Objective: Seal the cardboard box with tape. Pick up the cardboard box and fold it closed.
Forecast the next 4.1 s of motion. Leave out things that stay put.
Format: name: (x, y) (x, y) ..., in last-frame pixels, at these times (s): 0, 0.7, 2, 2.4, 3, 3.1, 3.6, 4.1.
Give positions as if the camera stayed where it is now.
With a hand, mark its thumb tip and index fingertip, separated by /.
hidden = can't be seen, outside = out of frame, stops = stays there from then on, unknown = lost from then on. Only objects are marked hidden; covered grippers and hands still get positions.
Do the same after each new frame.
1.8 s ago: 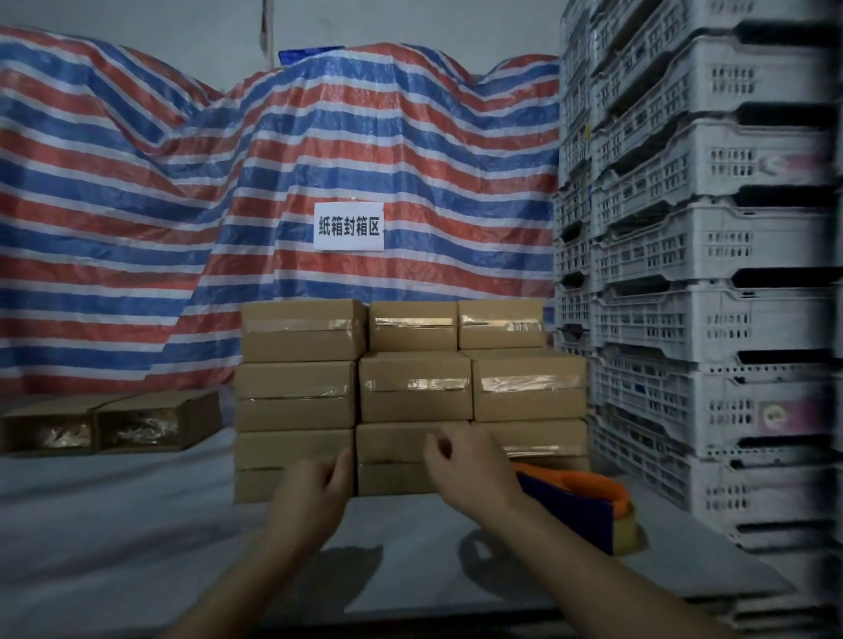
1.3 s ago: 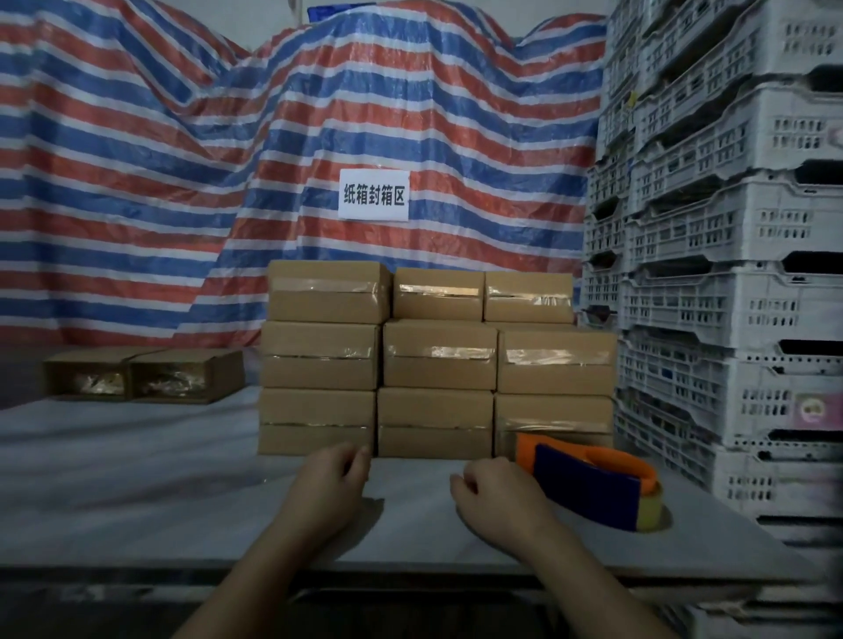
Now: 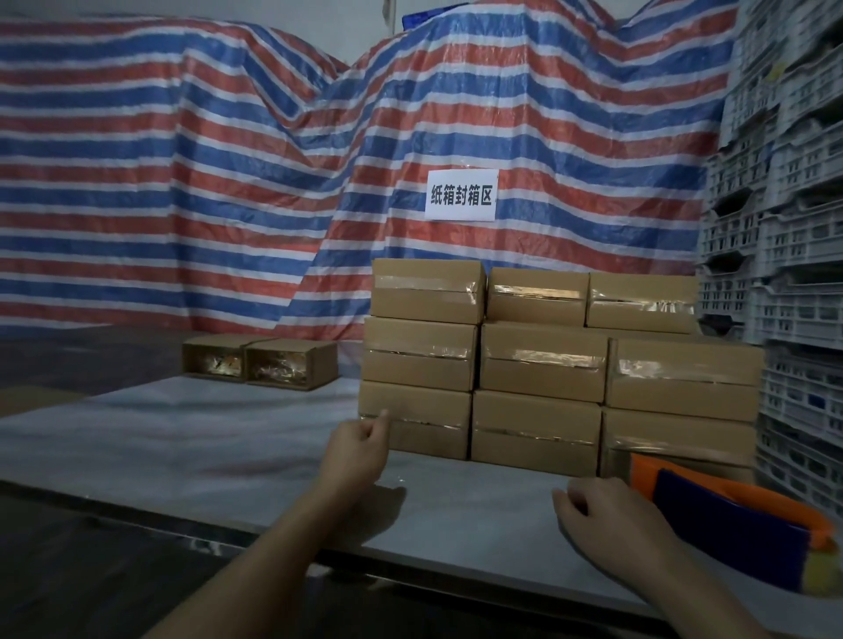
small brown cardboard box: (291, 364) (291, 364) (278, 365) (254, 390) (341, 397) (395, 400) (528, 453) (530, 440)
left hand: (384, 408)/(387, 450) (289, 385)/(275, 414) (242, 376)/(247, 383) (211, 354)/(203, 355) (289, 325)/(313, 314) (340, 316)/(366, 308) (453, 350)/(493, 375) (442, 342)/(494, 360)
right hand: (550, 487)/(567, 525) (363, 407)/(384, 426) (298, 357)/(300, 353) (286, 366)/(283, 361) (386, 335)/(387, 345) (438, 336)/(439, 346) (560, 371)/(559, 388) (612, 360)/(567, 385)

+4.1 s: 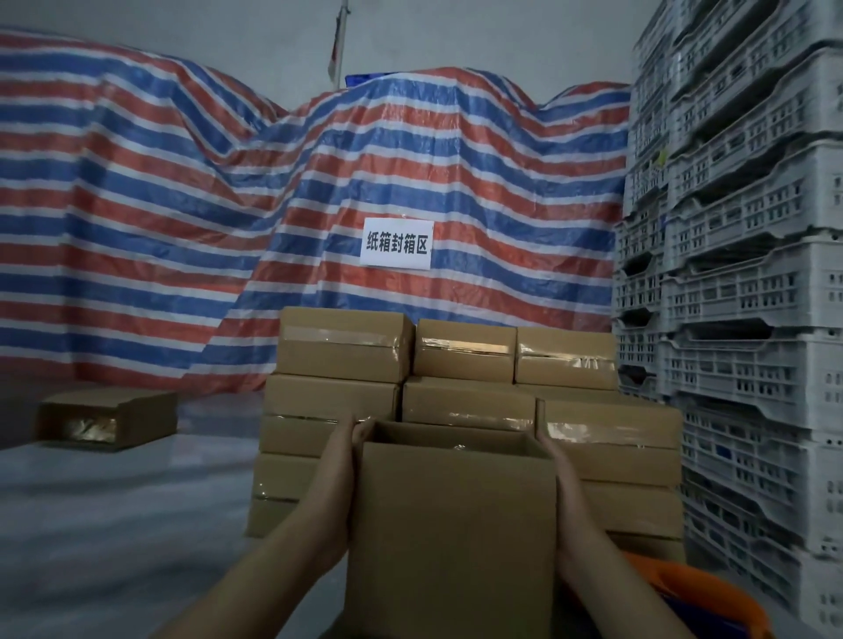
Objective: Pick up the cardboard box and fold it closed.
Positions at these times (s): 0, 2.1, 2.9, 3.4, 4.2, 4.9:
small brown cardboard box: (452, 530) (452, 535) (452, 543) (451, 552) (450, 564) (449, 568)
left hand: (351, 409)/(409, 432) (389, 466)/(404, 463) (341, 432)/(396, 462) (391, 469)/(393, 469) (384, 470)/(396, 459) (482, 467)/(482, 478)
right hand: (540, 426)/(493, 456) (540, 438)/(495, 467) (513, 469)/(502, 464) (512, 467)/(512, 459) (513, 467)/(484, 462) (501, 473)/(482, 475)

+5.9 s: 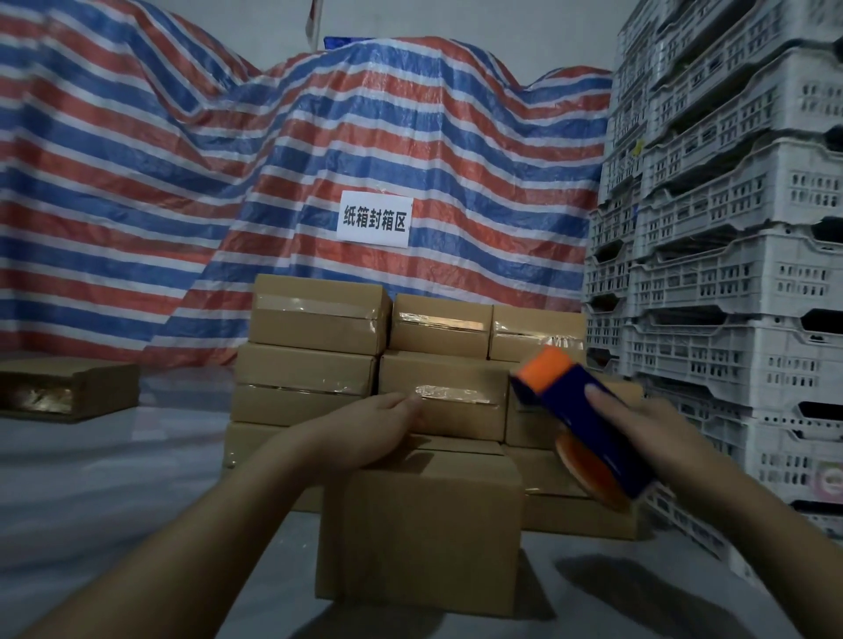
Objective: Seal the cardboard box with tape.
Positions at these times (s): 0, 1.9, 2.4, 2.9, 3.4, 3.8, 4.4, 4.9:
orange and blue tape dispenser: (586, 428) (502, 410) (472, 419) (470, 421) (469, 422) (524, 418) (570, 437) (630, 440)
left hand: (420, 390)/(431, 408) (326, 397)/(335, 399) (296, 441)/(298, 449) (331, 475)/(326, 490) (373, 424)/(351, 456) (368, 432)/(355, 463) (467, 412)/(446, 419) (508, 500)/(455, 454)
right hand: (579, 393)/(582, 435) (470, 358)/(465, 374) (417, 369)/(443, 397) (420, 370)/(444, 397) (419, 375)/(433, 394) (471, 373)/(505, 402) (509, 395)/(534, 422) (567, 391)/(598, 426)

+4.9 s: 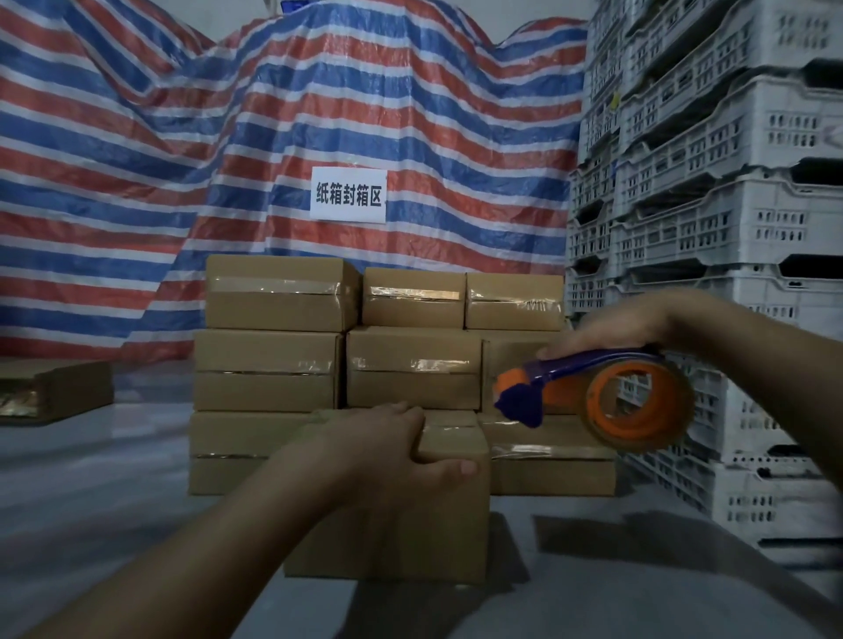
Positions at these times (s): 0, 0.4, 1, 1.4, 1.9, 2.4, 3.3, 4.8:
small brown cardboard box: (391, 516) (394, 510) (391, 509) (389, 505) (388, 505) (388, 503) (379, 498) (416, 298)
orange and blue tape dispenser: (597, 397) (590, 441) (618, 429) (603, 490) (573, 517) (594, 521) stops
left hand: (474, 468)/(427, 425) (478, 463)/(451, 385) (509, 477)/(494, 423) (507, 473)/(495, 411) (509, 475)/(503, 413) (517, 480)/(483, 359) (304, 405)/(290, 372) (402, 269)/(385, 249)
right hand: (536, 353)/(570, 386) (525, 383)/(562, 418) (552, 381)/(595, 413) (553, 458)/(613, 449) (540, 489)/(585, 513) (517, 308)/(487, 324) (445, 443)/(469, 402) (465, 252)/(447, 278)

